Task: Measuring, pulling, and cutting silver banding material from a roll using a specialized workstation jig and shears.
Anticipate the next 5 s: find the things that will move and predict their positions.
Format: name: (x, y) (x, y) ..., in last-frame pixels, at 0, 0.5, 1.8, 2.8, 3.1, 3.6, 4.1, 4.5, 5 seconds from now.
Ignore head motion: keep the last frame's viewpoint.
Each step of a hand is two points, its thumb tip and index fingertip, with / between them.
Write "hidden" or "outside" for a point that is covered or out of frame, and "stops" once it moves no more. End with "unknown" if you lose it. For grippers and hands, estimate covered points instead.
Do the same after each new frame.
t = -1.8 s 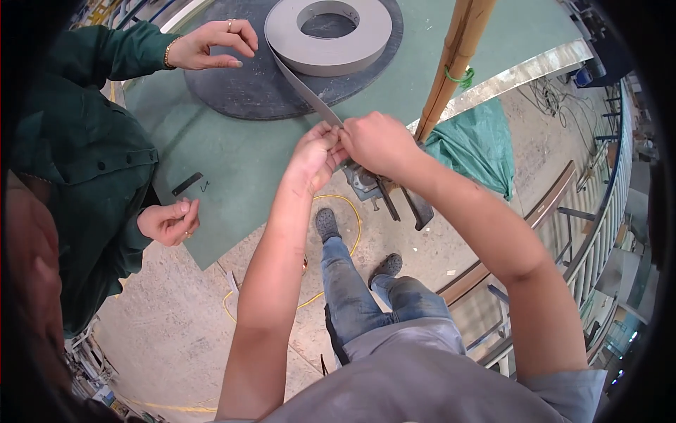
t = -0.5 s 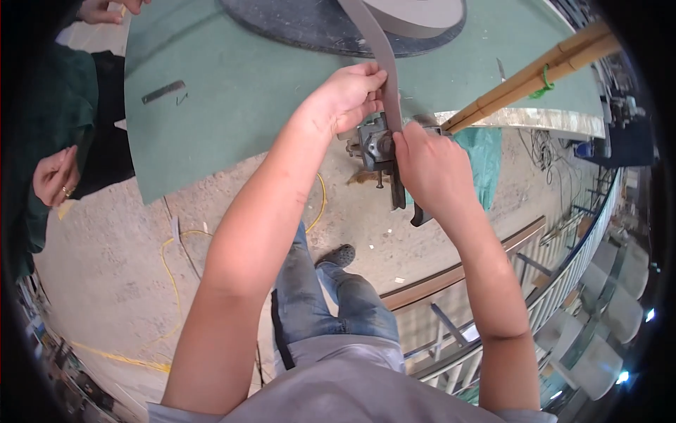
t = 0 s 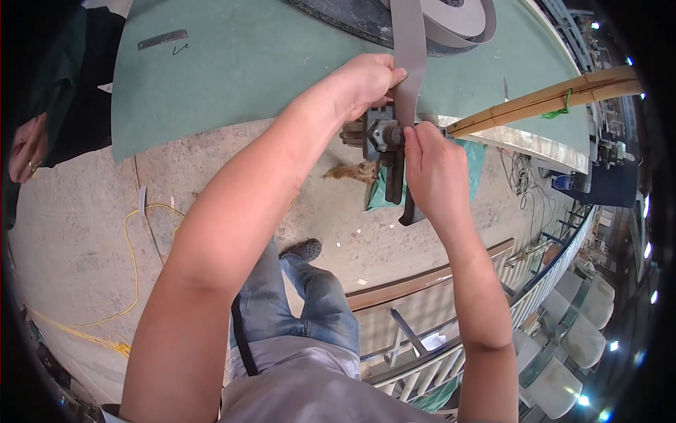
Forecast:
silver-gray banding strip: (408, 90) (410, 118) (400, 121) (399, 120) (405, 123) (409, 122) (405, 120) (406, 113) (383, 26)
left hand: (402, 72)/(409, 80) (415, 71)/(416, 49) (392, 99)/(393, 98) (380, 89)/(393, 85) (390, 93)/(396, 84) (399, 101)/(398, 90) (405, 103)/(404, 92) (433, 114)/(432, 103) (398, 110)/(394, 99)
right hand: (408, 130)/(421, 149) (411, 139)/(422, 151) (403, 149)/(414, 158) (394, 159)/(408, 162) (398, 147)/(413, 161) (405, 142)/(419, 155) (414, 159)/(430, 171) (409, 125)/(415, 127) (411, 132)/(410, 130)

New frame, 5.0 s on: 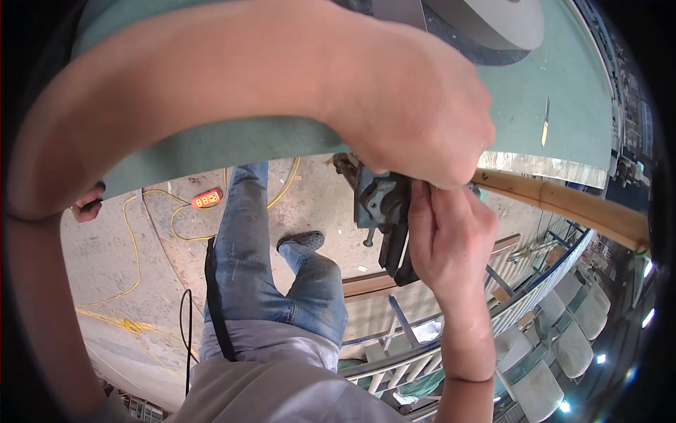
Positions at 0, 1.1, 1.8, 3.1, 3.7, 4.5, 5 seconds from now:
silver-gray banding strip: (399, 13) (418, 168) (420, 180) (391, 123) (389, 139) (400, 150) (411, 135)
left hand: (410, 154)/(405, 138) (400, 131)/(403, 132) (404, 153)/(395, 144) (396, 133)/(357, 140) (387, 157)/(354, 163) (404, 192)/(386, 197) (409, 195)/(391, 198)
right hand: (423, 186)/(423, 183) (427, 200)/(439, 213) (417, 212)/(430, 229) (385, 191)/(384, 186) (384, 215)/(382, 212) (403, 121)/(415, 119) (413, 137)/(420, 136)

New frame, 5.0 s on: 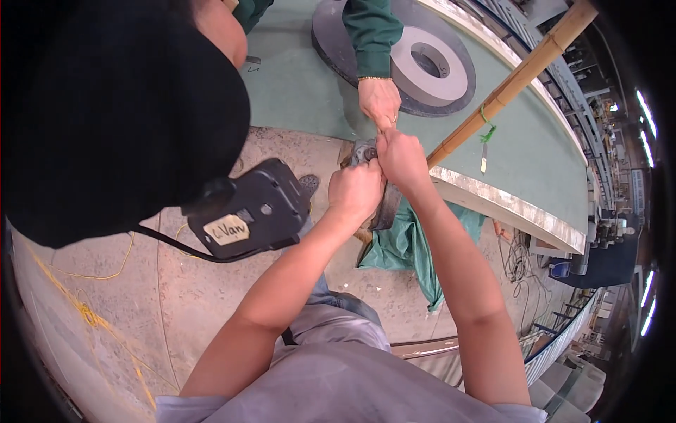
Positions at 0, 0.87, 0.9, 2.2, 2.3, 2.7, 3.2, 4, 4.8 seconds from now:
silver-gray banding strip: (380, 137) (379, 134) (379, 134) (381, 157) (378, 157) (380, 145) (380, 144) (377, 146) (374, 177)
left hand: (379, 171)/(369, 175) (372, 185)/(361, 179) (373, 183)/(363, 176) (370, 197)/(362, 194) (370, 199)/(362, 195) (368, 187)/(365, 178) (364, 197)/(357, 191) (358, 200)/(361, 201) (362, 223)/(360, 230)
right hand: (381, 136)/(386, 143) (378, 164)/(386, 169) (379, 165)/(386, 170) (372, 178)/(378, 189) (371, 181)/(378, 192) (367, 170)/(377, 180) (374, 171)/(380, 183) (366, 186)/(377, 186) (369, 202)/(377, 215)

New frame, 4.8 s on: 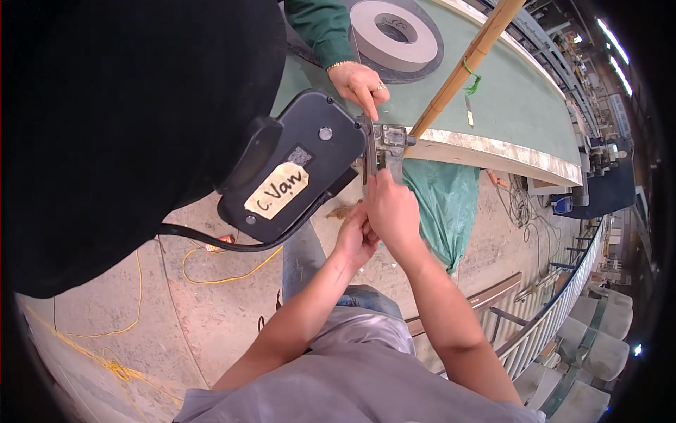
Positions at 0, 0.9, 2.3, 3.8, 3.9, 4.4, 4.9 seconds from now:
silver-gray banding strip: (371, 153) (373, 240) (361, 166) (386, 140) (396, 150) (413, 156) (413, 156)
left hand: (369, 203)/(369, 210) (380, 203)/(383, 205) (362, 178)/(377, 187) (397, 214)/(402, 209) (394, 228)/(396, 224) (241, 315)/(242, 318) (237, 375)/(239, 379)
right hand: (373, 179)/(383, 190) (392, 199)/(390, 206) (376, 188)/(383, 201) (366, 200)/(374, 195) (367, 209)/(375, 196) (379, 332)/(377, 329) (392, 353)/(389, 355)

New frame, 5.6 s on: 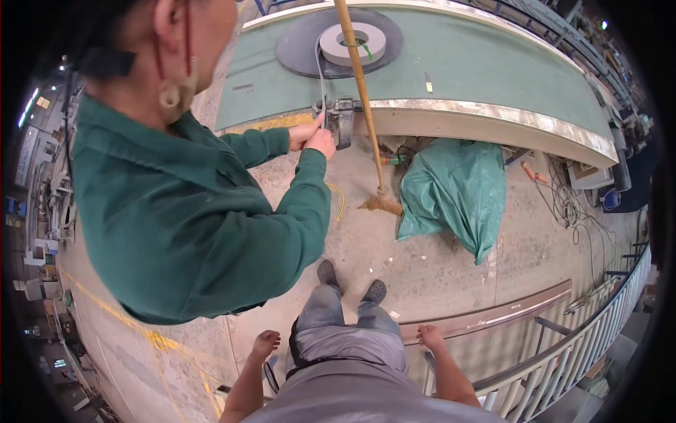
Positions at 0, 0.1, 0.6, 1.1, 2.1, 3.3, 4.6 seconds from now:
left hand: (276, 332)/(279, 334) (279, 338)/(281, 340) (275, 350)/(278, 351) (286, 360)/(290, 360) (354, 344)/(355, 347) (372, 341)/(374, 343) (352, 335)/(355, 335)
right hand: (418, 325)/(417, 332) (421, 322)/(419, 329) (401, 305)/(401, 312) (406, 297)/(407, 303) (474, 281)/(473, 289) (473, 260)/(473, 269) (451, 243)/(453, 251)

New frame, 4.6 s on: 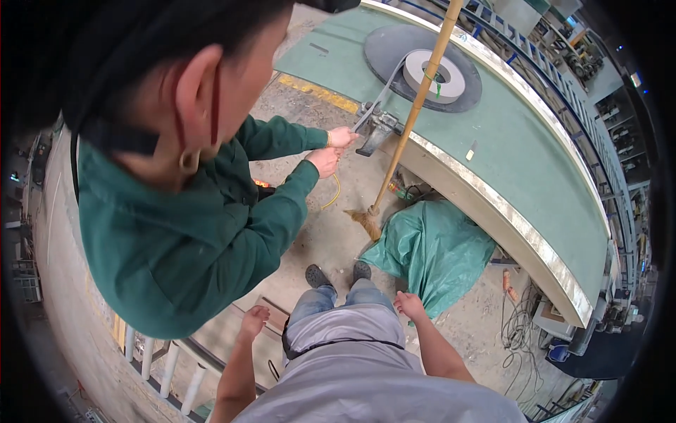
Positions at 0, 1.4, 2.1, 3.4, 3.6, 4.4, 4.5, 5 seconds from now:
left hand: (266, 309)/(269, 310) (296, 334)/(298, 336) stops
right hand: (398, 291)/(395, 299) (413, 277)/(412, 286) (410, 278)/(409, 287) (407, 276)/(406, 285) stops

